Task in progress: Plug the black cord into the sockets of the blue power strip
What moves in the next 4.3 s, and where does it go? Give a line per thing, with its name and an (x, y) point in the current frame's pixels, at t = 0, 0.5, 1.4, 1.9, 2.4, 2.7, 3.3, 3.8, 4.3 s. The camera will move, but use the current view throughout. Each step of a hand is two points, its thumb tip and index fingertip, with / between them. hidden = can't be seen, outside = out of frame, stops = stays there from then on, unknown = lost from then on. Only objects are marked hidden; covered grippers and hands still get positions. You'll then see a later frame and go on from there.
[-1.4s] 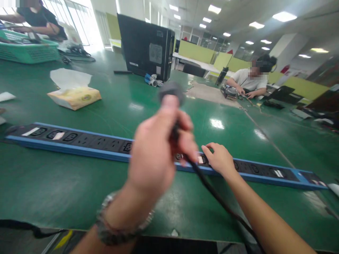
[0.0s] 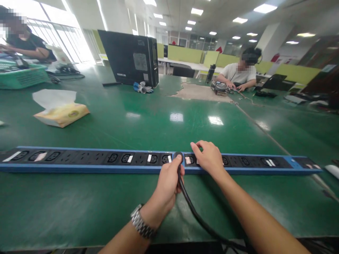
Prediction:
black power cord with plug: (179, 158) (190, 144) (284, 150) (261, 159) (261, 159) (295, 162) (289, 159) (304, 158) (259, 158)
left hand: (181, 159)/(183, 178) (162, 159)/(161, 148) (166, 161)/(162, 147) stops
right hand: (192, 144)/(195, 149) (192, 143)/(189, 142) (274, 151)/(272, 146) (256, 158)/(252, 157) (265, 158)/(260, 155) (294, 161)/(290, 157) (290, 159)/(287, 156) (291, 150)/(291, 157) (252, 151)/(259, 158)

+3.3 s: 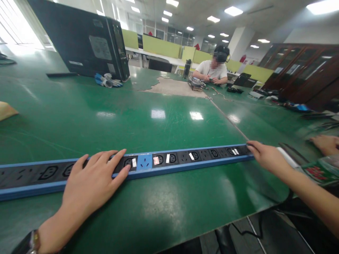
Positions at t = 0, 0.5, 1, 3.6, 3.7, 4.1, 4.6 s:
black power cord with plug: (250, 148) (260, 146) (226, 150) (191, 170) (191, 172) (187, 160) (187, 163)
left hand: (127, 168)/(126, 151) (128, 167)/(126, 152) (128, 168)/(125, 152) (195, 171)/(201, 182) (193, 169)/(199, 177) (192, 163)/(196, 173) (192, 164)/(196, 172)
right hand: (250, 148)/(249, 146) (251, 141)/(251, 147) (220, 144)/(226, 151) unknown

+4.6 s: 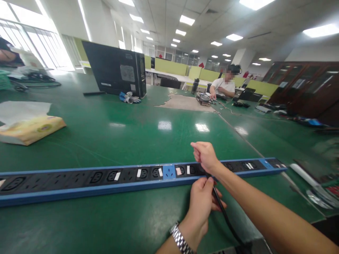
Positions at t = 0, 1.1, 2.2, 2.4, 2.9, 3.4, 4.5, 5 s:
black power cord with plug: (208, 174) (149, 148) (166, 173) (170, 180) (173, 173) (108, 92) (124, 182) (125, 176)
left hand: (214, 175)/(217, 183) (150, 147)/(158, 159) (178, 173)/(177, 187) (182, 183)/(182, 193) (179, 171)/(181, 184) (111, 129)/(126, 146) (130, 176)/(131, 195) (132, 174)/(132, 184)
right hand: (202, 137)/(207, 149) (209, 159)/(212, 167) (153, 161)/(162, 165) (157, 161)/(164, 165) (171, 153)/(173, 163) (175, 156)/(177, 163) (116, 164)/(125, 166) (153, 163)/(159, 167)

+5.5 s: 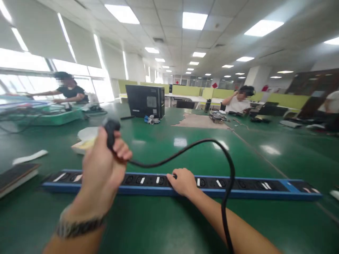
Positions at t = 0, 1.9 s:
right hand: (165, 167)/(168, 173) (186, 169)/(189, 175)

